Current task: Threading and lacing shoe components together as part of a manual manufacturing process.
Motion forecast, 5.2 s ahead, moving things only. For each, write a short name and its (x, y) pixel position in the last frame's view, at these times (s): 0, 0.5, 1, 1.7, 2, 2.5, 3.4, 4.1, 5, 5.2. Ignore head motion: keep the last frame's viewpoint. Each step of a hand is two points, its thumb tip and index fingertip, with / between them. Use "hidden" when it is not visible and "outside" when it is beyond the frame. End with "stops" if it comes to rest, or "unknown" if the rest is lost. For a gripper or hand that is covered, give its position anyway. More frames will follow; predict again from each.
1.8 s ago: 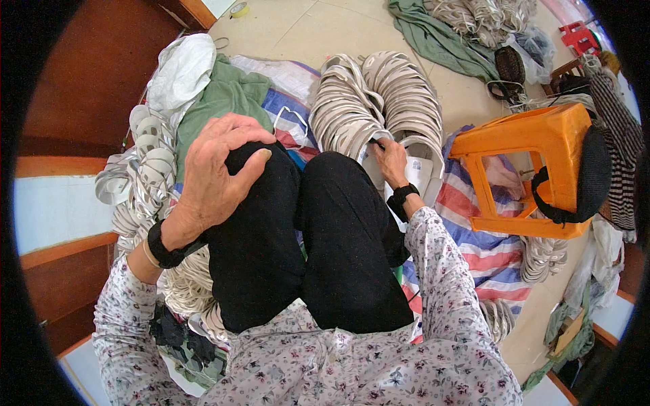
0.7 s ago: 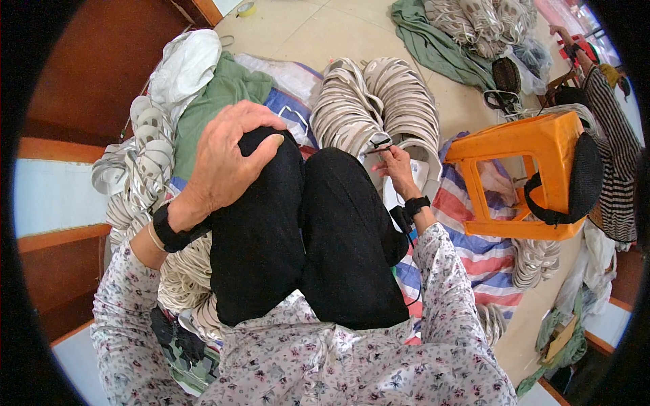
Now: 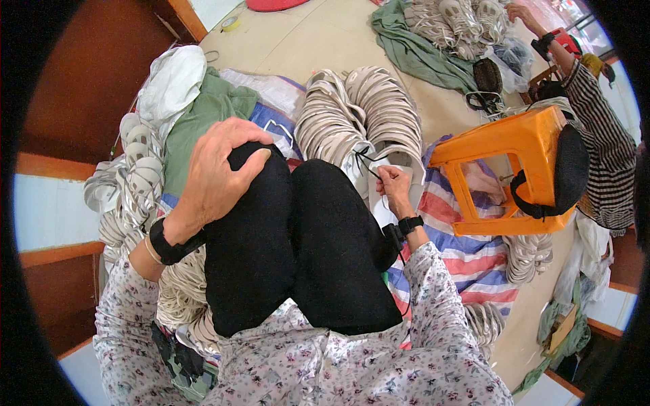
beige and white shoe upper: (388, 193) (388, 193) (388, 193) (388, 193) (388, 193) (388, 193) (388, 193) (388, 193) (380, 181) (387, 184)
black cord: (369, 163) (367, 155) (356, 151) (342, 161) (345, 155) (347, 153) (326, 130) (349, 173) stops
left hand: (260, 153)/(263, 141) (266, 151)/(269, 140) (257, 154)/(259, 143) (246, 160)/(248, 149) (255, 154)/(257, 144) (256, 153)/(255, 143) (239, 152)/(242, 141) (242, 151)/(248, 136) (245, 147)/(248, 133) (256, 144)/(259, 132)
right hand: (379, 169)/(376, 172) (349, 164)/(357, 169) (344, 156)/(348, 163) (349, 148)/(343, 161) (344, 156)/(347, 159) (344, 159)/(346, 161) (321, 122)/(317, 130) (384, 192)/(387, 186) (380, 199)/(382, 194) (392, 199)/(394, 195)

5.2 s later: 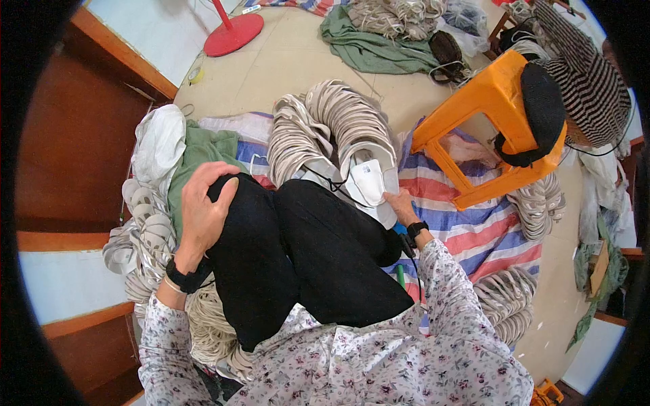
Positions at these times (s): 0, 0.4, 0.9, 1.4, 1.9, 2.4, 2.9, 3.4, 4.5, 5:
beige and white shoe upper: (370, 183) (395, 179) (374, 134) (363, 197) (356, 203) (355, 207) (354, 213) (356, 209) (356, 218) (355, 222)
left hand: (231, 183)/(231, 173) (236, 173)/(235, 165) (249, 173)/(246, 157) (324, 135)/(328, 117) (333, 142)/(331, 127) (332, 153)/(334, 132) (326, 162)/(335, 141) (322, 154)/(325, 129) (293, 231)/(304, 228) (304, 181)/(318, 152)
right hand: (383, 195)/(384, 191) (422, 184)/(421, 180) (432, 192)/(424, 164) (343, 253)/(353, 228) (398, 259)/(400, 234) (387, 255)/(391, 235) (371, 276)/(375, 259) (388, 268)/(381, 251) (492, 382)/(496, 391) (378, 261)/(378, 247)

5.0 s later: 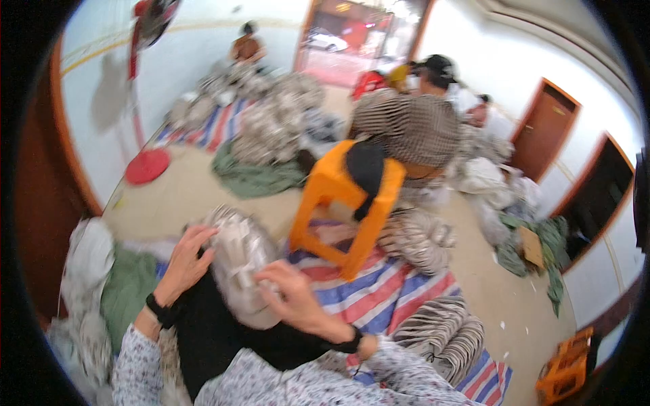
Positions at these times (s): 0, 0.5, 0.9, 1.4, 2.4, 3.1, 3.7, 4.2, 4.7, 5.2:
beige and white shoe upper: (245, 272) (245, 258) (239, 261) stops
left hand: (208, 251)/(214, 230) (214, 242)/(214, 222) (203, 250)/(206, 229) (207, 301)/(216, 304) (206, 299)/(215, 300) (206, 301)/(215, 301) (199, 298)/(208, 299) (198, 290)/(206, 291) (202, 302)/(211, 302) (198, 298)/(207, 298)
right hand: (264, 291)/(259, 278) (241, 298)/(237, 289) (239, 299)/(235, 289) (243, 294)/(238, 286) (244, 292)/(238, 284) (244, 291)/(238, 284) (239, 290)/(237, 283) (235, 285)/(237, 279) (239, 296)/(235, 288) (238, 290)/(234, 283)

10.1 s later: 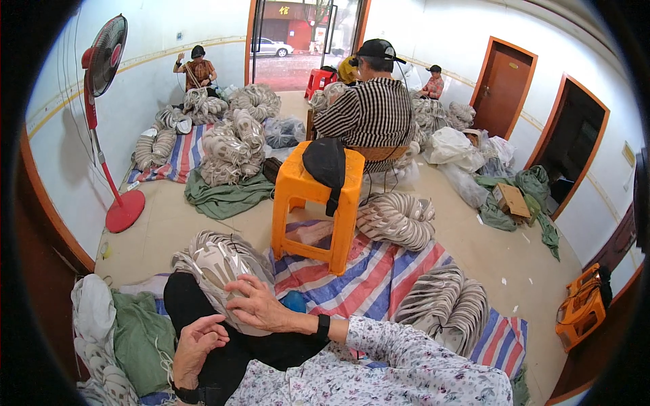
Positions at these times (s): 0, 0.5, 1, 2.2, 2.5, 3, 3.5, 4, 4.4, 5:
left hand: (215, 331)/(219, 316) (197, 322)/(206, 311) (191, 322)/(200, 311) (138, 291)/(130, 261) (149, 295)/(150, 273) (185, 314)/(190, 306) stops

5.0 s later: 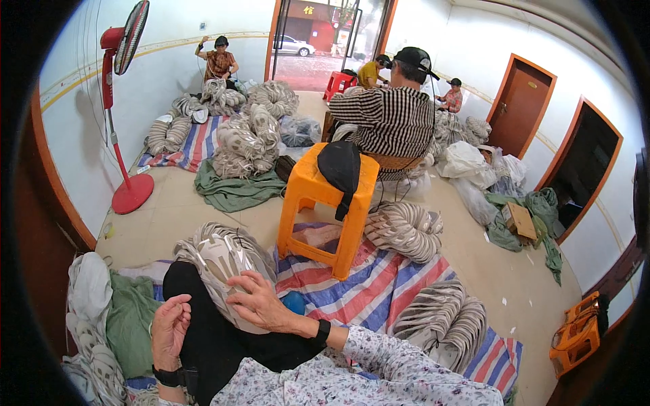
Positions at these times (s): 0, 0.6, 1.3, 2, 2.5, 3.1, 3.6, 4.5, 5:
beige and white shoe upper: (232, 283) (240, 279) (248, 287) (240, 286) (230, 292) (225, 287) (234, 285) stops
left hand: (179, 304)/(185, 295) (184, 296)/(196, 290) (207, 252)/(206, 234) (197, 269)/(197, 245) (179, 291)/(184, 290) (170, 284)/(174, 286) (136, 271)/(129, 252) (123, 285)/(126, 281) (148, 309)/(152, 307)
right hand: (239, 308)/(231, 301) (248, 306)/(240, 298) (262, 267)/(257, 261) (243, 307)/(233, 290) (238, 312)/(231, 295) (233, 309)/(226, 293) (288, 237)/(287, 223) (357, 241)/(354, 238) (326, 273)/(322, 275)

